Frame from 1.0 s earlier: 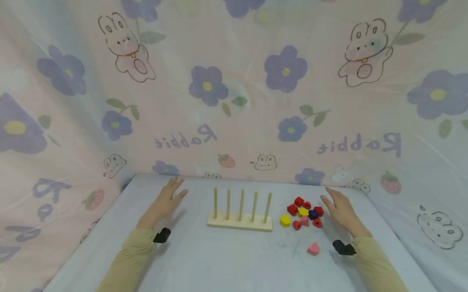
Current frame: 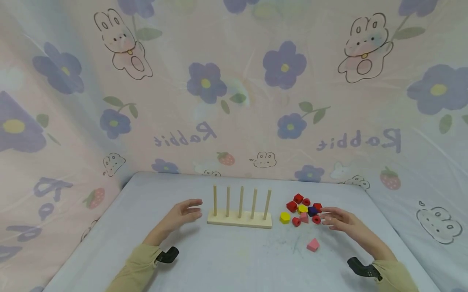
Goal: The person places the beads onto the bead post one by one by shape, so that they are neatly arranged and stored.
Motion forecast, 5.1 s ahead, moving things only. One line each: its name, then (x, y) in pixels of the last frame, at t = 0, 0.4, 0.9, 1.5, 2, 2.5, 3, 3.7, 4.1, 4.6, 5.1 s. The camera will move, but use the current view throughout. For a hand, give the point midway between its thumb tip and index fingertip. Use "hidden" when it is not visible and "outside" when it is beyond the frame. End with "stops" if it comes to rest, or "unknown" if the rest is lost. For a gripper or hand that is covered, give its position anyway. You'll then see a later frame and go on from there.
pink triangular bead: (314, 245) (314, 245) (311, 243) (307, 239) (304, 232) (271, 196) (223, 195) (212, 188) (209, 188) (211, 195) (210, 208)
left hand: (202, 209) (212, 215) (214, 216) stops
right hand: (328, 215) (318, 242) (313, 243) (310, 237) (306, 232) (273, 197) (227, 194) (215, 186) (214, 187) (218, 192) (217, 207)

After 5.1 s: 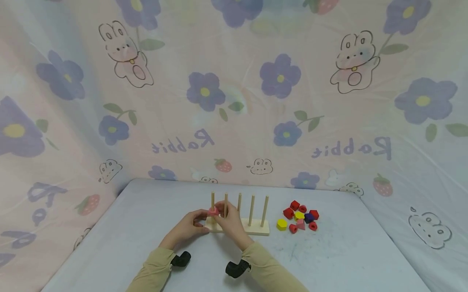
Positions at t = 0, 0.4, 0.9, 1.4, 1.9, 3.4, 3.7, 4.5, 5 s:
pink triangular bead: (213, 212) (212, 217) (217, 202) stops
pink triangular bead: (301, 225) (301, 225) (301, 225) (301, 225) (301, 225) (301, 225) (300, 222) (300, 216) (290, 197)
wooden five-peg board: (237, 227) (237, 227) (238, 227) (237, 226) (237, 226) (240, 216) stops
left hand: (212, 224) (212, 223) (211, 223) (211, 223) (211, 222) (215, 213) stops
right hand: (216, 212) (218, 217) (224, 220) (247, 224) (280, 220) (304, 222) (303, 223) (301, 220) (292, 201)

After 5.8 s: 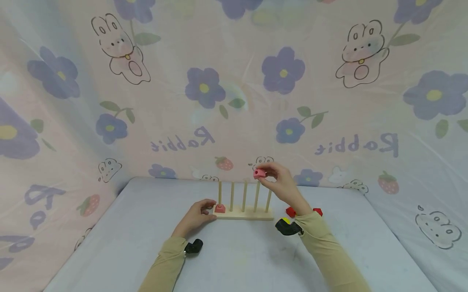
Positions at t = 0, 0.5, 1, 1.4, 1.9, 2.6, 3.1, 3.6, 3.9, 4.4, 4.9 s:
pink triangular bead: (260, 174) (241, 173) (224, 176) (221, 178) (219, 179) (219, 189) (220, 198) (220, 201) stops
right hand: (260, 174) (242, 173) (224, 176) (220, 178) (220, 178) (223, 188) (222, 198) (222, 201) (222, 202) (223, 206) (230, 205)

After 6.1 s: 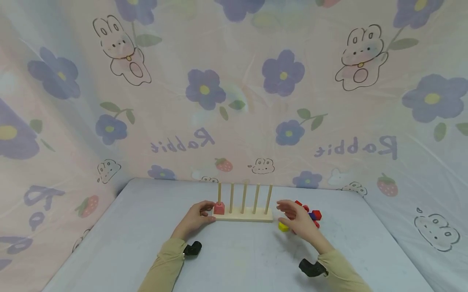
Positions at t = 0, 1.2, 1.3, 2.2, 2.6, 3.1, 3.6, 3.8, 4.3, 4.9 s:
red heart-shaped bead: (295, 229) (295, 229) (295, 229) (295, 228) (295, 228) (296, 214) (284, 197) (277, 190) (256, 180) (241, 177)
right hand: (280, 212) (294, 226) (294, 226) (295, 229) (296, 229) (298, 215) (284, 198) (277, 192) (257, 180) (242, 178)

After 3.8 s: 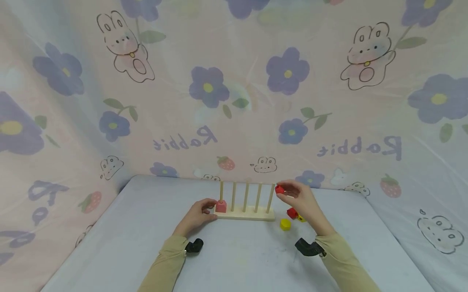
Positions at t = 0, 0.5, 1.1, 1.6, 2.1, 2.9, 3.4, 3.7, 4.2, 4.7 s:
red heart-shaped bead: (280, 190) (259, 179) (244, 176) (237, 177) (234, 183) (234, 198) (233, 206) (232, 207) stops
right hand: (280, 191) (260, 179) (245, 177) (238, 177) (235, 183) (234, 199) (234, 206) (235, 207) (238, 205) (249, 212)

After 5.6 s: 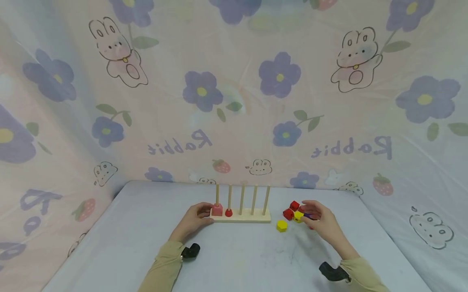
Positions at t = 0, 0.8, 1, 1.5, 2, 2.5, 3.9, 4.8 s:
red heart-shaped bead: (312, 225) (312, 225) (312, 224) (309, 228) (309, 230) (306, 223) (248, 183) (230, 186)
right hand: (305, 212) (315, 221) (314, 224) (309, 227) (310, 231) (306, 224) (249, 183) (230, 185)

